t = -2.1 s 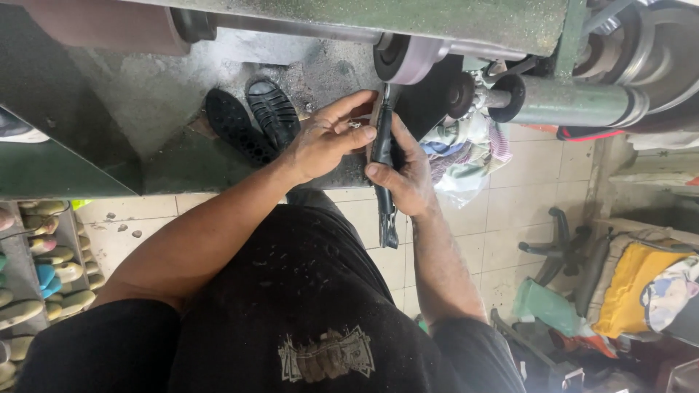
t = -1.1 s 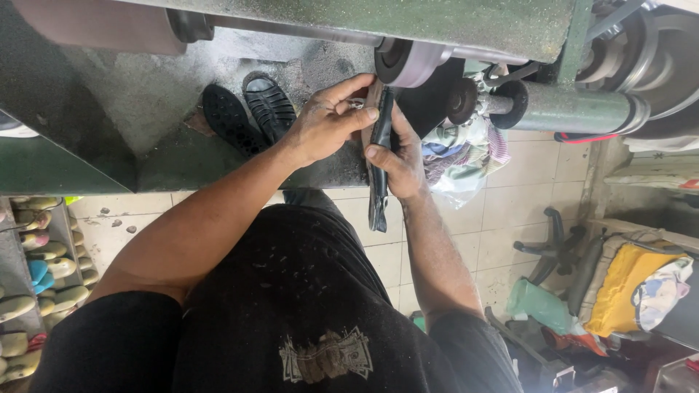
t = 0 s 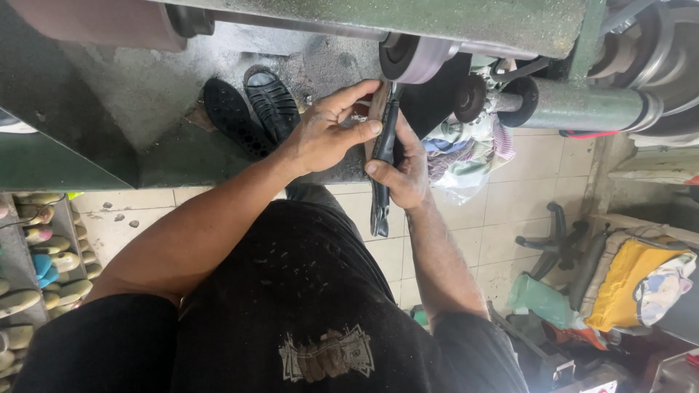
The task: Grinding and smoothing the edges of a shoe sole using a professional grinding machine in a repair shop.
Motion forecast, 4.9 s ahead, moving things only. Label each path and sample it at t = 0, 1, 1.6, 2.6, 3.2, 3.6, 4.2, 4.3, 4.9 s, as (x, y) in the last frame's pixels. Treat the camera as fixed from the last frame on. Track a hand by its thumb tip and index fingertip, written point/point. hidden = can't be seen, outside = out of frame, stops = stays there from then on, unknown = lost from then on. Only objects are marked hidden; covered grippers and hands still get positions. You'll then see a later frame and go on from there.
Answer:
black strapped sandal: (382, 151) (391, 157) (389, 153) (389, 144) (388, 149) (388, 154) (389, 157) (378, 163) (307, 160)
left hand: (385, 127)/(379, 80) (389, 130)/(382, 86) (392, 126)/(384, 82) (380, 109)/(383, 71) (384, 122)/(381, 77) (385, 137)/(382, 88) (384, 141)/(384, 91) (368, 156)/(371, 102) (290, 149)/(292, 115)
right hand: (359, 163)/(383, 95) (365, 172)/(393, 110) (362, 167)/(389, 103) (372, 148)/(381, 91) (369, 161)/(382, 99) (362, 176)/(391, 109) (359, 179)/(385, 117) (350, 189)/(383, 130) (294, 192)/(298, 140)

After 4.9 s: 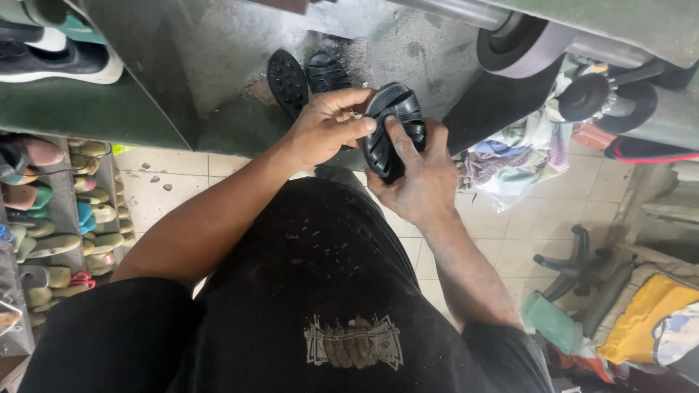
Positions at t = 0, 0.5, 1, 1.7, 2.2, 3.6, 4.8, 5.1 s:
black strapped sandal: (391, 140) (362, 162) (368, 172) (274, 134) (245, 156) (316, 135) (350, 95) (352, 96)
black rubber sole with round holes: (288, 87) (288, 87) (293, 100) (245, 125) (213, 139) (217, 57) stops
left hand: (379, 126)/(383, 94) (275, 102)/(265, 92) (304, 108)/(272, 94) (238, 108)/(283, 112) (213, 121)/(259, 133) (288, 90)/(271, 50) (320, 54)/(296, 24) (317, 56)/(293, 24)
right hand: (370, 170)/(390, 118) (343, 178)/(361, 130) (347, 196)/(362, 145) (234, 163)/(274, 112) (199, 171)/(247, 131) (294, 153)/(304, 95) (340, 83)/(311, 75) (343, 84)/(316, 76)

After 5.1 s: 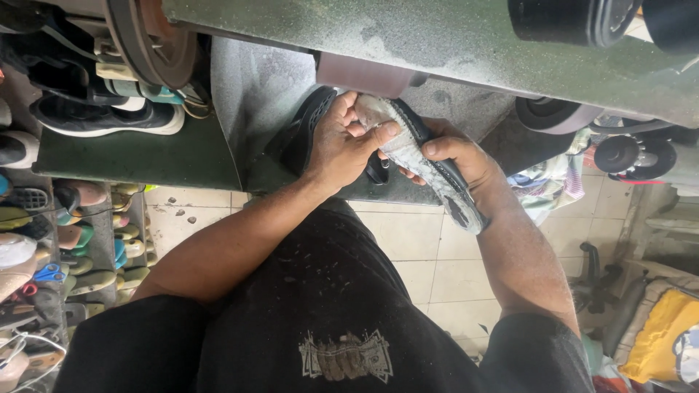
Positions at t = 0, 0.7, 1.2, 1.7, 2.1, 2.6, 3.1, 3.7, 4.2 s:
black strapped sandal: (421, 157) (425, 159) (425, 159) (428, 163) (422, 160) (422, 166) (421, 170) (401, 165) (405, 158)
left hand: (388, 125)/(359, 95) (396, 126)/(370, 95) (393, 126)/(371, 97) (400, 129)/(380, 99) (392, 127)/(374, 95) (401, 142)/(375, 95) (396, 147)/(375, 96) (376, 136)/(379, 106) (378, 132)/(378, 96)
right hand: (424, 154)/(394, 144) (425, 157)/(399, 150) (423, 158)/(399, 150) (428, 164)/(404, 153) (425, 162)/(400, 151) (422, 185)/(401, 155) (409, 194)/(396, 160) (371, 184)/(400, 129) (370, 168)/(398, 116)

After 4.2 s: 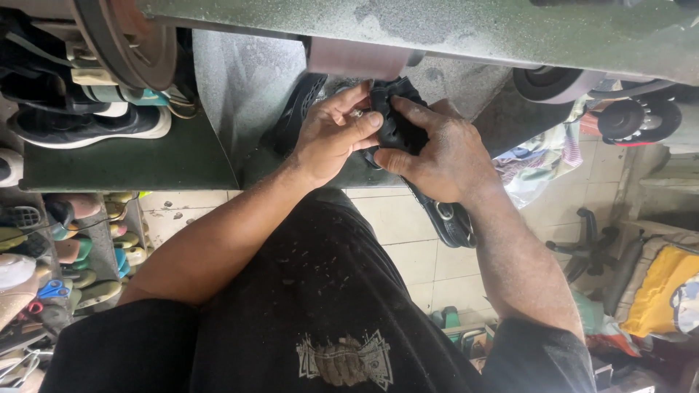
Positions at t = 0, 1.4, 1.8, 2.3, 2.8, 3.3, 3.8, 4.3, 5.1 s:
black strapped sandal: (410, 142) (400, 160) (397, 154) (394, 155) (392, 164) (393, 156) (404, 159) (414, 150) (402, 149)
left hand: (380, 118)/(377, 80) (389, 140)/(379, 89) (386, 123)/(374, 80) (384, 133)/(373, 87) (385, 145)/(371, 90) (382, 133)/(368, 84) (378, 151)/(373, 98) (377, 135)/(377, 90) (380, 120)/(367, 83)
right hand: (375, 155)/(399, 99) (377, 178)/(388, 119) (369, 166)/(376, 113) (365, 172)/(374, 117) (365, 181)/(380, 122) (369, 172)/(384, 114) (375, 186)/(392, 122) (388, 175)/(399, 111) (368, 163)/(375, 109)

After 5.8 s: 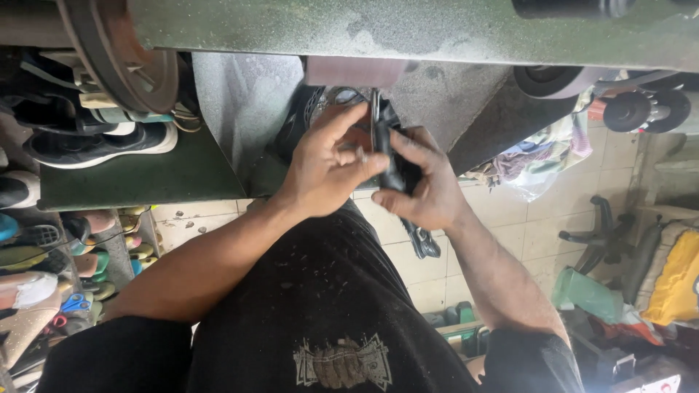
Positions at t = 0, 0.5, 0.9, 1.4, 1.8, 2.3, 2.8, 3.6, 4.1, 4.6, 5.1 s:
black strapped sandal: (398, 169) (368, 195) (360, 195) (372, 168) (369, 165) (369, 162) (376, 193) (377, 217) (338, 266) (367, 279) (380, 282)
black rubber sole with round holes: (293, 122) (293, 122) (293, 122) (293, 122) (293, 122) (293, 122) (298, 115) (355, 167) (312, 250) (340, 283) (355, 275)
left hand: (386, 161)/(372, 108) (341, 159)/(339, 153) (336, 157)/(344, 137) (360, 125)/(360, 94) (359, 120)/(360, 89) (355, 117)/(354, 83) (302, 138)/(301, 121) (345, 215)/(333, 180) (310, 255)/(317, 229) (349, 255)/(386, 230) (370, 288)/(400, 239)
right hand: (371, 197)/(385, 131) (359, 215)/(361, 175) (336, 217)/(361, 157) (353, 185)/(368, 128) (350, 180)/(366, 124) (352, 177)/(368, 123) (356, 224)/(373, 174) (345, 231)/(387, 194) (301, 298)/(346, 249) (328, 300)/(370, 258) (342, 301)/(382, 268)

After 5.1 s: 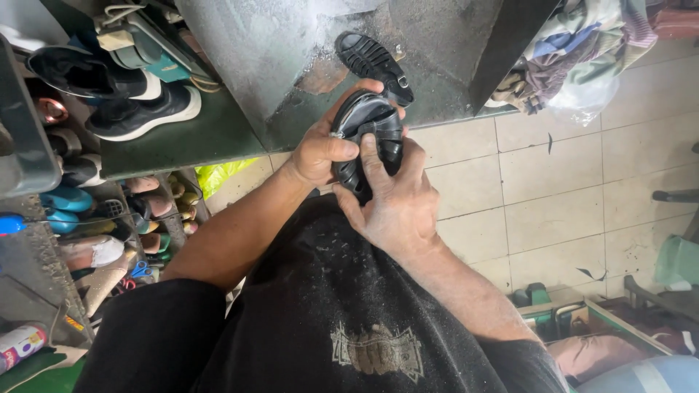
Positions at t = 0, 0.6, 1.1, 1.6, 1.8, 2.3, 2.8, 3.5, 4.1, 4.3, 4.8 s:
black strapped sandal: (369, 151) (358, 147) (346, 140) (327, 125) (312, 113) (297, 98) (319, 69) (340, 64) (352, 64) (340, 45) (334, 41)
black rubber sole with round holes: (335, 136) (319, 132) (306, 136) (281, 118) (261, 105) (243, 80) (265, 48) (298, 48) (252, 33) stops
left hand: (355, 150)/(379, 88) (347, 146)/(368, 83) (306, 86)/(349, 65) (288, 68)/(329, 49) (275, 67)/(317, 41) (277, 79)/(311, 34) (299, 53)/(330, 3) (307, 38)/(325, 13) (321, 39)/(295, 23) (331, 11)/outside outside
right hand: (338, 187)/(370, 134) (327, 179)/(357, 130) (322, 175)/(347, 119) (305, 158)/(329, 101) (286, 149)/(310, 91) (273, 134)/(295, 80) (293, 111)/(315, 58) (317, 108)/(335, 52) (336, 80)/(344, 21) (322, 58)/outside (323, 31)/outside

